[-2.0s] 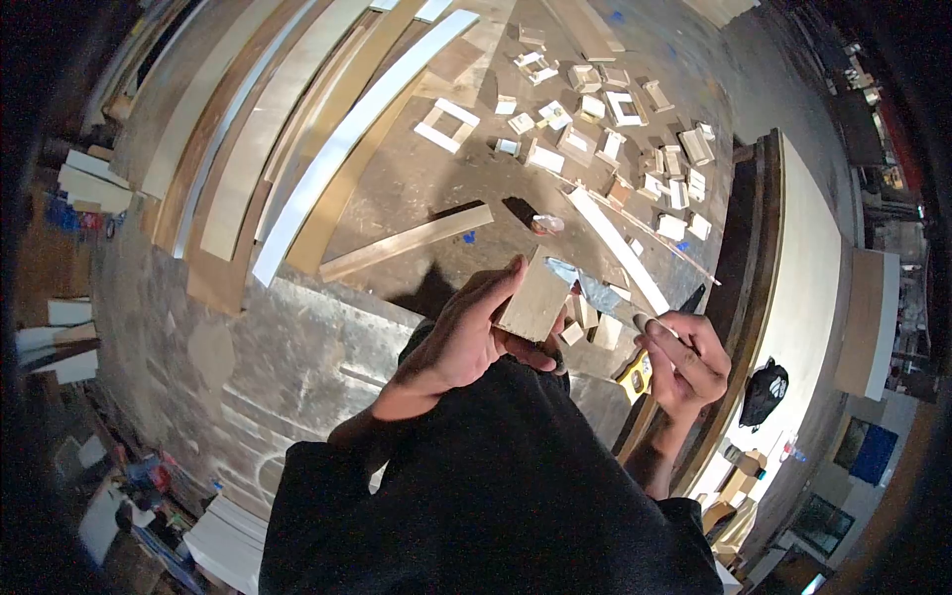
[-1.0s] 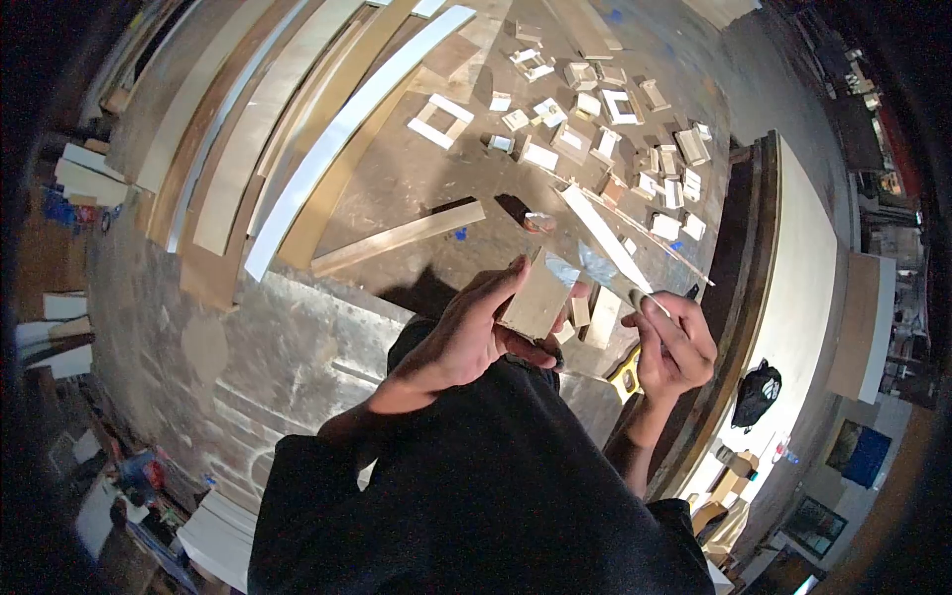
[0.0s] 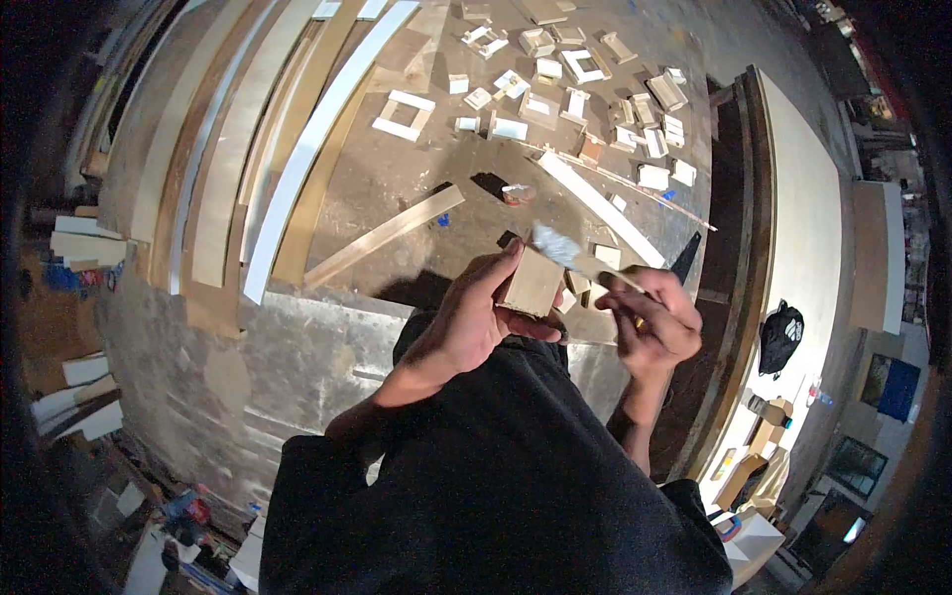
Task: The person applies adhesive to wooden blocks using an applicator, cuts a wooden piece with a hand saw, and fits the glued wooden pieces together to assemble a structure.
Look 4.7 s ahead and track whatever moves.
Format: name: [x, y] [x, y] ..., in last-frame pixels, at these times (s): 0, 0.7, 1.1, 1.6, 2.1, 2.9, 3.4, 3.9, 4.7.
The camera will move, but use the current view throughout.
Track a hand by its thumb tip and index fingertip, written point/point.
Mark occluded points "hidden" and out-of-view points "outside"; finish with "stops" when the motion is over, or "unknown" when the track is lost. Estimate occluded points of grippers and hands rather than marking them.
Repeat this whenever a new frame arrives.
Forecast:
glue-coated wooden block: [534, 281] [548, 275] [545, 255] [539, 252] [536, 262] [539, 265] [539, 257] [527, 243] [508, 242]
flat glue applicator stick: [583, 262] [603, 258] [629, 258] [596, 272] [591, 279] [577, 296] [588, 275] [627, 260] [567, 274]
left hand: [504, 240]/[555, 261] [518, 250]/[563, 251] [519, 249]/[550, 227] [547, 289]/[524, 212] [541, 303]/[517, 225] [532, 300]/[523, 212] [534, 292]/[525, 204] [518, 280]/[507, 197] [512, 280]/[488, 204]
right hand: [620, 287]/[619, 277] [620, 286]/[627, 275] [657, 293]/[659, 278] [614, 322]/[625, 301] [608, 327]/[624, 307] [613, 314]/[610, 307] [633, 300]/[621, 293] [656, 301]/[661, 286] [602, 335]/[609, 319]

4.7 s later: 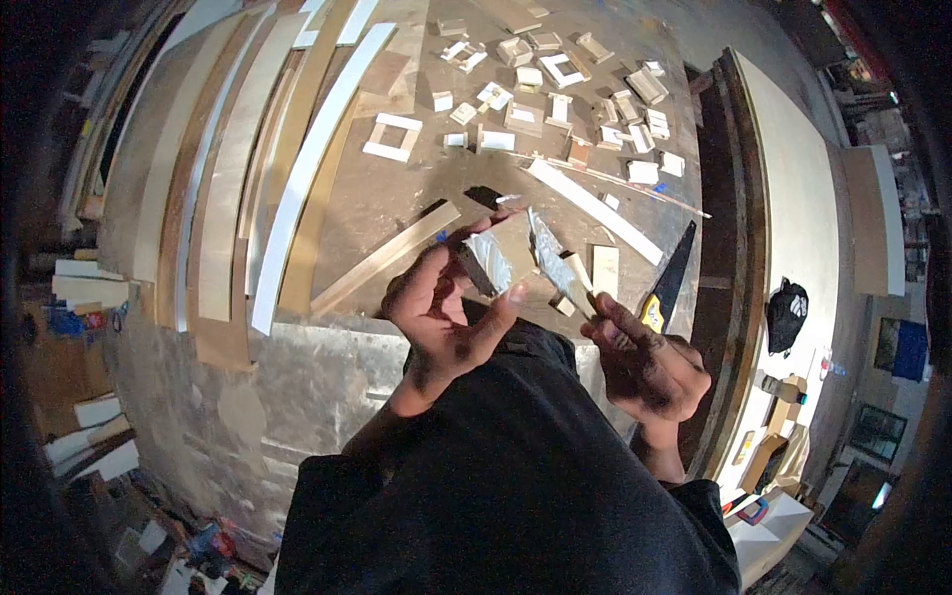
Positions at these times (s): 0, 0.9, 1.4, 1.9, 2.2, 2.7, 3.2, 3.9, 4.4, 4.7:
glue-coated wooden block: [506, 253] [516, 259] [531, 258] [534, 254] [534, 245] [529, 234] [531, 239] [520, 240] [528, 282] [498, 290]
flat glue applicator stick: [565, 277] [591, 292] [587, 328] [605, 305] [591, 321] [612, 268] [577, 289] [568, 283] [579, 251] [574, 286]
left hand: [513, 288]/[482, 218] [497, 266]/[516, 207] [507, 263]/[529, 220] [512, 258]/[534, 210] [511, 248]/[527, 204] [508, 238]/[525, 195] [510, 243]/[529, 201] [494, 249]/[507, 199] [488, 270]/[529, 256] [465, 265]/[507, 276]
right hand: [605, 332]/[609, 316] [630, 326]/[634, 330] [619, 359]/[624, 356] [641, 336]/[647, 336] [630, 343]/[629, 343] [644, 298]/[648, 299] [632, 323]/[626, 323] [612, 323]/[615, 327] [623, 271]/[626, 269] [628, 294]/[632, 289]

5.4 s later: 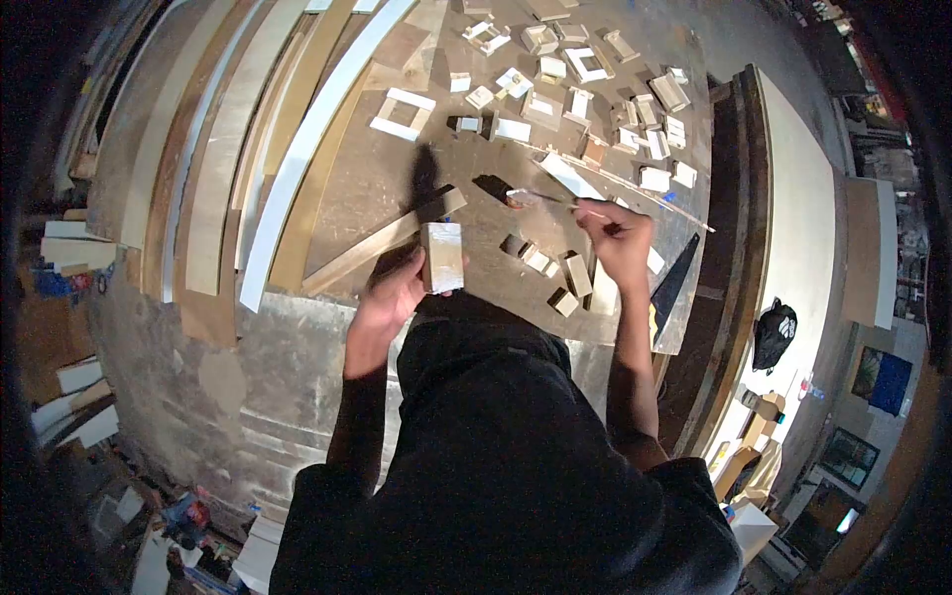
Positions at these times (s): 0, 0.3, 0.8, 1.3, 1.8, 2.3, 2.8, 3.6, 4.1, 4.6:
glue-coated wooden block: [442, 256] [437, 234] [473, 223] [456, 214] [420, 234] [524, 244] [562, 271] [549, 263] stops
flat glue applicator stick: [553, 198] [531, 240] [543, 250] [524, 269] [532, 200] [541, 203] [530, 199] stops
left hand: [417, 251]/[444, 233] [426, 242]/[430, 209] [451, 239]/[451, 191] [438, 232]/[436, 189] [410, 245]/[399, 212] [526, 262]/[527, 196] [557, 282]/[599, 214] [511, 252]/[512, 247] [533, 253]/[527, 243] [535, 253]/[530, 244]
right hand: [585, 215]/[581, 205] [571, 254]/[568, 250] [592, 264]/[587, 258] [575, 273]/[567, 272] [548, 202]/[543, 195] [554, 209]/[560, 193] [563, 290]/[565, 261] [554, 281]/[560, 260] [549, 277]/[554, 258] [547, 273]/[554, 255]

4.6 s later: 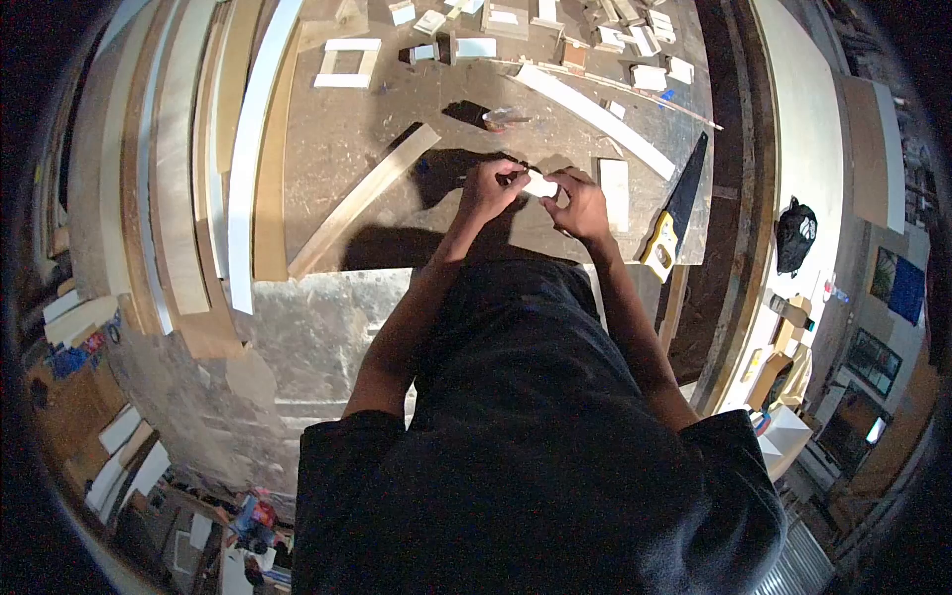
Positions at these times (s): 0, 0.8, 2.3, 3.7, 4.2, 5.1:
glue-coated wooden block: [540, 184] [539, 187] [542, 186] [535, 185] [542, 174] [578, 175]
left hand: [528, 178]/[521, 169] [527, 175]/[521, 167] [532, 176]/[517, 172] [511, 170]/[494, 175] [493, 180]/[490, 173] [531, 176]/[535, 140]
right hand: [547, 199]/[550, 177] [550, 188]/[562, 173] [556, 190]/[555, 201] [524, 206]/[542, 164] [536, 191]/[550, 158] [572, 226]/[576, 126]

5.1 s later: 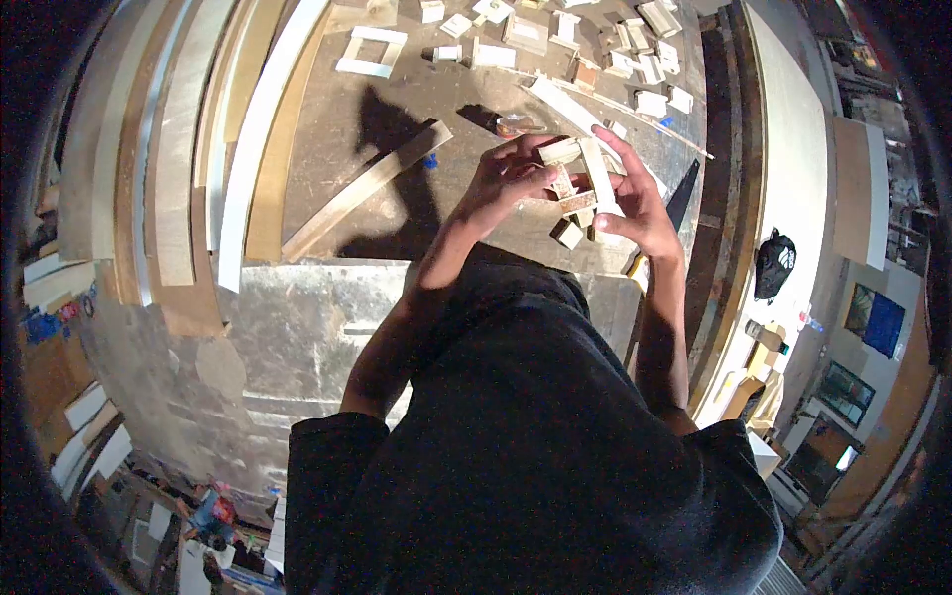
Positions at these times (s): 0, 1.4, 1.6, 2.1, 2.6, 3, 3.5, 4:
glue-coated wooden block: [598, 176] [620, 186] [622, 188] [626, 196] [627, 197] [627, 200] [625, 196] [626, 192]
U-shaped wooden block assembly: [565, 178] [584, 188] [585, 191] [590, 197] stops
left hand: [556, 171]/[559, 141] [574, 181]/[585, 149] [576, 184]/[588, 151] [579, 192]/[596, 159] [582, 195]/[597, 161] [584, 194]/[597, 173] [581, 186]/[595, 163] [581, 191]/[591, 166]
right hand: [589, 220]/[600, 132] [608, 236]/[613, 141] [609, 240]/[615, 142] [614, 246]/[619, 151] [619, 256]/[624, 155] [624, 254]/[625, 162] [612, 255]/[623, 151] [607, 243]/[626, 151]

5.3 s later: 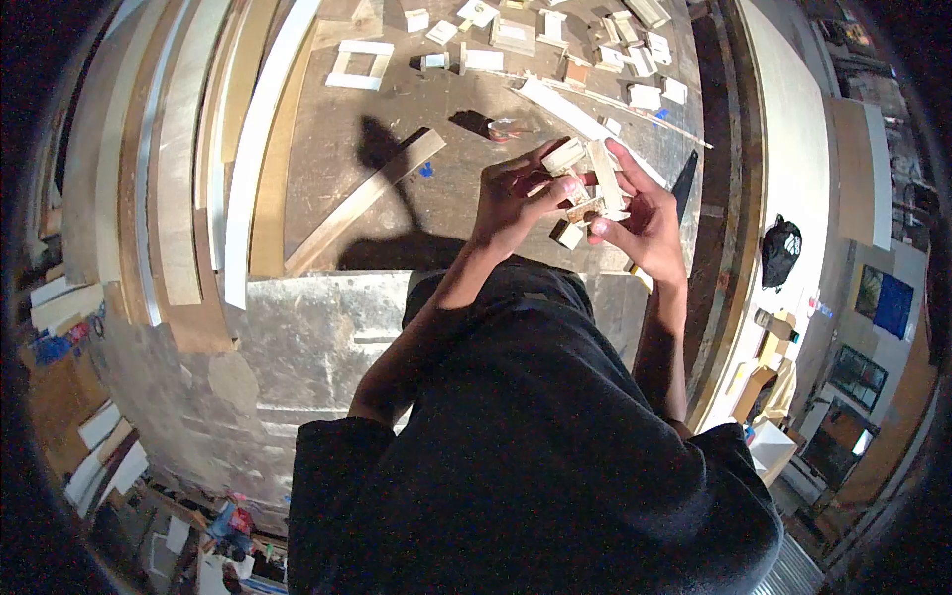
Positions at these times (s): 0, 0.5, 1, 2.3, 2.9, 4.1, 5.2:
U-shaped wooden block assembly: [573, 181] [575, 182] [576, 178] [577, 172] [580, 172] [568, 151] [579, 157]
left hand: [572, 184]/[569, 144] [571, 183]/[567, 146] [576, 182]/[565, 142] [582, 187]/[564, 137] [589, 198]/[564, 132] [588, 192]/[545, 113] [595, 194]/[562, 119]
right hand: [593, 220]/[611, 141] [597, 212]/[615, 148] [597, 208]/[618, 149] [593, 203]/[619, 148] [617, 187]/[624, 151] [602, 200]/[602, 170] [605, 206]/[615, 180]

